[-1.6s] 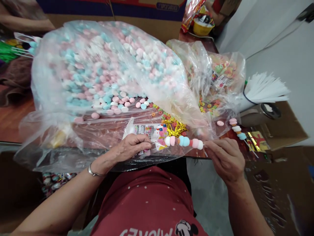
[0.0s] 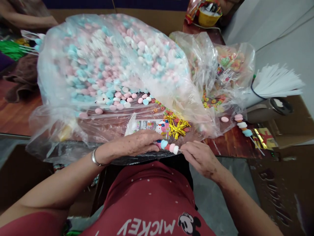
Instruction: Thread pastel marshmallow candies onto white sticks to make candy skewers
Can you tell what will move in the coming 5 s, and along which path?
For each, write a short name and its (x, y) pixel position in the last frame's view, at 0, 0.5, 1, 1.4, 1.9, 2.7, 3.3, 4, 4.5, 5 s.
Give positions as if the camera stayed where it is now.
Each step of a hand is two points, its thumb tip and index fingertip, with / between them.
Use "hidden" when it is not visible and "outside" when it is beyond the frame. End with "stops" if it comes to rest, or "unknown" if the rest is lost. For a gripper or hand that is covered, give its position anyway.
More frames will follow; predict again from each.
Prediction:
pastel marshmallow skewer with red jelly slices: (164, 146) (169, 131) (152, 136) (149, 136) (149, 130) (148, 132) (148, 126) (146, 127) (144, 119) (144, 115)
clear unicorn-print candy wrapper: (150, 147) (153, 121) (141, 124) (138, 122) (140, 120) (139, 121) (141, 119) (143, 123) (143, 118) (144, 115)
left hand: (158, 149)/(168, 142) (151, 147)/(147, 139) (145, 110)/(144, 114) (146, 107)/(141, 115) (150, 114)/(151, 120) (144, 108)/(142, 117) (151, 123)/(152, 122) (156, 117)/(150, 121) (157, 120)/(156, 120) (162, 131)/(168, 139)
right hand: (183, 151)/(181, 155) (185, 144)/(183, 149) (165, 153)/(161, 156) (160, 155)/(157, 159) (160, 146)/(156, 149) (158, 148)/(155, 154) (159, 143)/(156, 148) (158, 141)/(156, 146) (159, 144)/(155, 148) (162, 143)/(157, 146)

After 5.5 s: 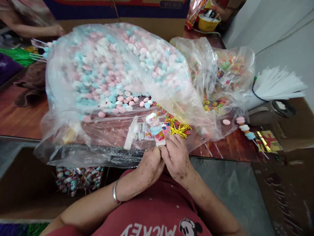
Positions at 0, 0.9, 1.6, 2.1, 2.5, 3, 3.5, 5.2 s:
pastel marshmallow skewer with red jelly slices: (156, 130) (132, 188) (134, 165) (136, 172) (138, 175) (136, 174) (135, 171) (142, 174)
clear unicorn-print candy wrapper: (156, 130) (132, 188) (134, 165) (136, 172) (138, 175) (136, 174) (135, 171) (142, 174)
gold twist tie: hidden hidden hidden hidden hidden hidden (175, 126) (157, 148)
left hand: (163, 156)/(164, 159) (158, 190)/(155, 187) (144, 154)/(144, 161) (148, 157)/(145, 160) (150, 159)/(147, 162) (148, 158)/(144, 159) (146, 157)/(143, 158) (153, 158)/(151, 159)
right hand: (163, 145)/(158, 147) (158, 178)/(159, 178) (191, 128)/(188, 127) (191, 126)/(190, 125) (191, 127)/(188, 125) (179, 131)/(174, 130) (180, 125)/(177, 125) (161, 146)/(157, 148)

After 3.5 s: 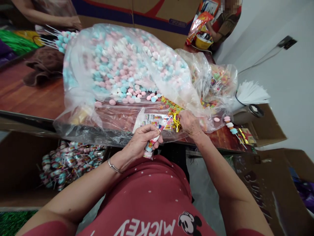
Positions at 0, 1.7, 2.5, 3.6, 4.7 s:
pastel marshmallow skewer with red jelly slices: (151, 144) (156, 147) (145, 162) (166, 131) hidden
clear unicorn-print candy wrapper: (151, 144) (156, 147) (145, 162) (166, 131) hidden
gold twist tie: (177, 119) (165, 131) hidden hidden hidden
left hand: (161, 133)/(157, 135) (167, 133)/(163, 136) (164, 165)/(162, 165) (149, 116)/(158, 142) (79, 138)/(78, 132)
right hand: (182, 117)/(178, 118) (169, 129)/(166, 132) (163, 159)/(163, 161) (170, 137)/(167, 140) (169, 118)/(169, 123)

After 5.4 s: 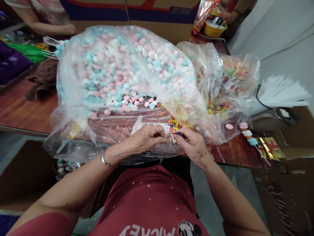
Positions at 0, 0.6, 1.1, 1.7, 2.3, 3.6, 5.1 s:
pastel marshmallow skewer with orange jelly slices: (248, 134) (248, 134) (248, 136) (253, 138) (196, 142) (192, 145) (186, 148)
clear unicorn-print candy wrapper: (159, 134) (165, 147) (162, 145) (162, 142) (157, 144) (155, 145) (153, 148)
left hand: (166, 139)/(163, 141) (176, 145)/(176, 147) (172, 141)/(171, 144) (171, 140)/(168, 146) (164, 139)/(162, 145) (163, 141)/(156, 146) (165, 145)/(158, 150)
right hand: (175, 135)/(173, 132) (188, 142)/(187, 151) (257, 147)/(254, 147) (266, 157)/(261, 154) (221, 149)/(211, 143) (214, 150)/(212, 148) (209, 150)/(205, 150)

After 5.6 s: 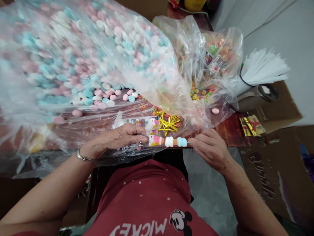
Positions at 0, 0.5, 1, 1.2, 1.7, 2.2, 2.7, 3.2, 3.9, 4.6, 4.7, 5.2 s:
pastel marshmallow skewer with orange jelly slices: (170, 142) (170, 141) (170, 141) (169, 141) (173, 143) (175, 143) (177, 142) (174, 142) (168, 140) (159, 144) (155, 145) (157, 129)
clear unicorn-print candy wrapper: (140, 145) (139, 145) (139, 144) (139, 144) (138, 145) (138, 144) (137, 143) (135, 143) (140, 141) (149, 143) (151, 144) (152, 126)
left hand: (148, 140)/(142, 146) (147, 142)/(141, 147) (147, 142)/(143, 146) (147, 139)/(141, 148) (145, 143)/(143, 146) (146, 142)/(145, 145) (145, 141)/(144, 143) (144, 140)/(142, 142) (147, 137)/(147, 141) (157, 150)/(164, 147) (159, 151)/(165, 148) (138, 126)/(134, 117)
right hand: (192, 142)/(186, 143) (191, 143)/(188, 147) (190, 144)/(188, 148) (190, 144)/(188, 148) (195, 145)/(193, 147) (199, 147)/(194, 148) (198, 146)/(193, 147) (195, 145)/(191, 148) (190, 144)/(186, 147) (178, 149)/(177, 155) (173, 151)/(174, 159) (175, 146)/(170, 149)

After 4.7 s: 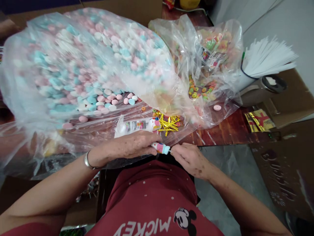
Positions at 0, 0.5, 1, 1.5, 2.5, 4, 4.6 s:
pastel marshmallow skewer with orange jelly slices: (156, 146) (156, 130) (134, 126) (136, 109) hidden (130, 157) (147, 149)
clear unicorn-print candy wrapper: (151, 145) (151, 127) (130, 121) (136, 109) hidden (130, 157) (147, 149)
gold twist tie: hidden hidden hidden hidden hidden (171, 125) (160, 129)
left hand: (159, 151)/(165, 148) (135, 127)/(132, 119) (132, 107)/(133, 109) (161, 130)/(165, 137) (154, 158)/(162, 148) (139, 138)/(137, 143) (157, 130)/(153, 134)
right hand: (174, 151)/(175, 158) (174, 145)/(170, 148) (158, 151)/(156, 157) (157, 144)/(151, 147) (153, 153)/(154, 154) (172, 128)/(173, 133) (165, 127)/(162, 130)

